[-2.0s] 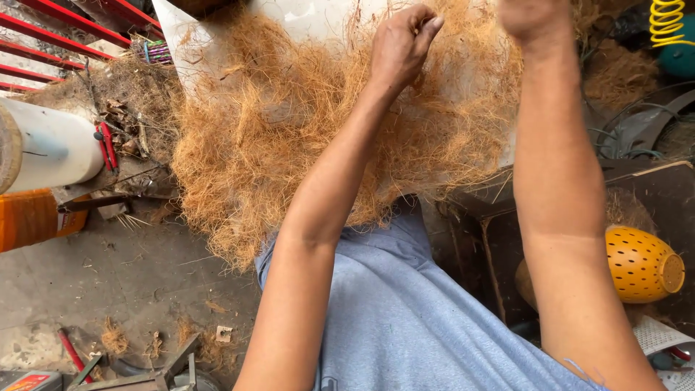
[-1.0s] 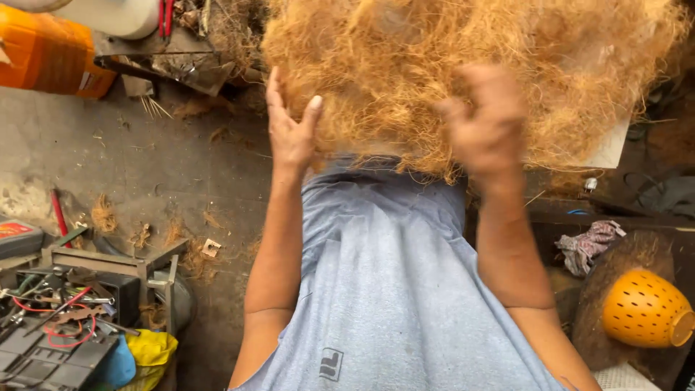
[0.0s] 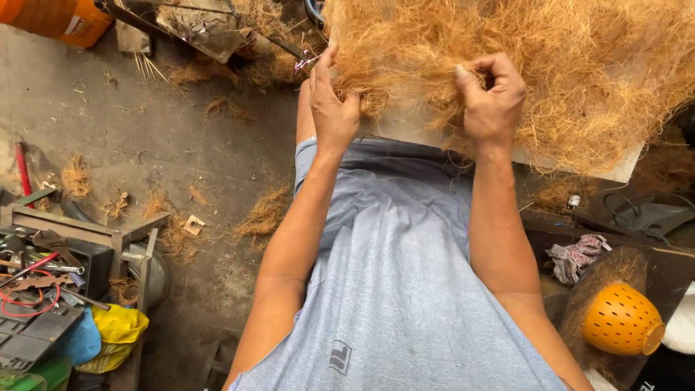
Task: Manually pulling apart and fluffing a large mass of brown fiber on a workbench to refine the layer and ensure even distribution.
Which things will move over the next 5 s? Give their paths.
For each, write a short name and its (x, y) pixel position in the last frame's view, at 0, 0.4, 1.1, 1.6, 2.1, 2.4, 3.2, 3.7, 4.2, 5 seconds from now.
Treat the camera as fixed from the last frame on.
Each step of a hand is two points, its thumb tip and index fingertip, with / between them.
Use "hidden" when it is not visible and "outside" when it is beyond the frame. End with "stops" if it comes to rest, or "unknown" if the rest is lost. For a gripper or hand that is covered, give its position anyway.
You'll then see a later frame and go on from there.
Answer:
mass of brown coconut fiber: (500, 65) (503, 72) (506, 72) (510, 74) (510, 72) (512, 73) (509, 69) (508, 57) (501, 39) (505, 49)
left hand: (350, 93)/(334, 45) (401, 82)/(354, 30) (450, 133)/(470, 91) (420, 99)/(426, 103) (473, 80)/(467, 66) (446, 68)/(449, 72) (460, 52)/(458, 60) outside outside outside
right hand: (460, 67)/(467, 76) (407, 112)/(399, 98) (483, 83)/(488, 79) (571, 66)/(578, 73) (481, 104)/(485, 99) (551, 86)/(560, 87) (526, 40)/(527, 47) outside outside outside

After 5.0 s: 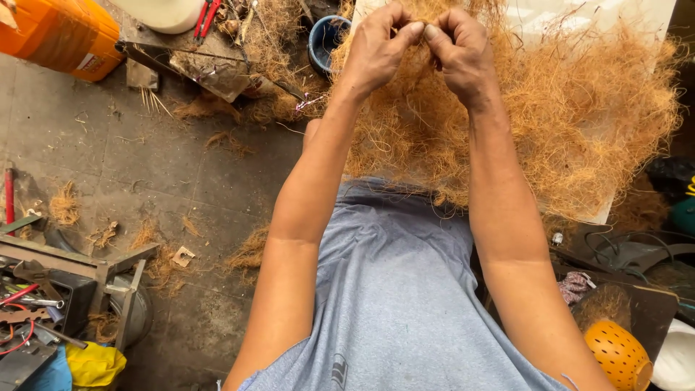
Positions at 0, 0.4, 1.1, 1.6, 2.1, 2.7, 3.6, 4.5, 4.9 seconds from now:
mass of brown coconut fiber: (494, 109) (489, 109) (496, 111) (500, 111) (490, 112) (491, 108) (489, 106) (477, 104) (474, 108)
left hand: (420, 22)/(415, 31) (383, 18)/(379, 30) (414, 46)/(397, 52) (419, 44)/(415, 53) (368, 28)/(363, 33) outside outside (400, 40)/outside (429, 101)/(413, 54)
right hand: (434, 23)/(437, 35) (463, 24)/(461, 34) (458, 42)/(459, 55) (429, 51)/(433, 59) (482, 39)/(484, 50) (461, 43)/(448, 16) (513, 39)/(543, 2) (595, 95)/(642, 88) (544, 150)/(556, 139)

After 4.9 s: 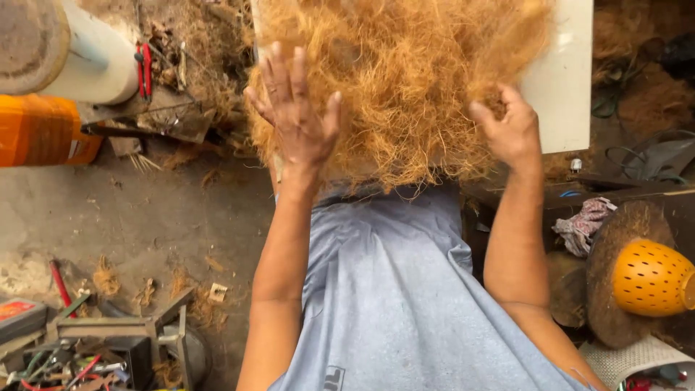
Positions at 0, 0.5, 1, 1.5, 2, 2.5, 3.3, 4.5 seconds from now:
mass of brown coconut fiber: (396, 78) (388, 81) (382, 84) (373, 85) (370, 85) (377, 87) (379, 94) (379, 86)
left hand: (345, 89)/(302, 52) (366, 79)/(375, 76) (401, 85)/(411, 73) (414, 96)/(424, 92) (381, 90)/(387, 91) (403, 51)/(401, 60) (268, 90)/(228, 80) (423, 9)/outside
right hand: (476, 99)/(490, 81) (485, 71)/(489, 70) (462, 90)/(459, 85) (431, 63)/(453, 48) (473, 54)/(472, 60) (466, 66)/(465, 73) (511, 31)/outside (487, 47)/(466, 54)

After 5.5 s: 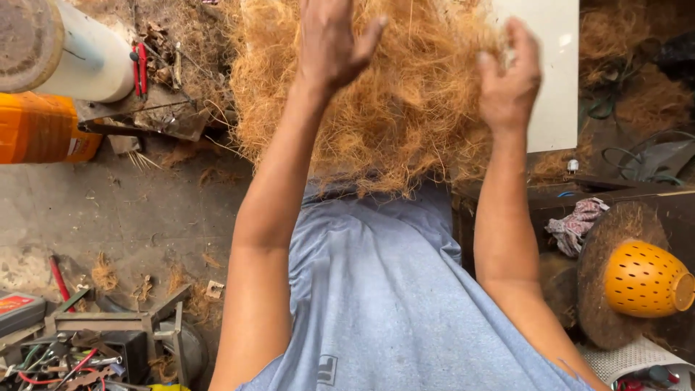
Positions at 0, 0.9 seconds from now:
right hand: (484, 55)/(508, 27) (399, 42)/(405, 53)

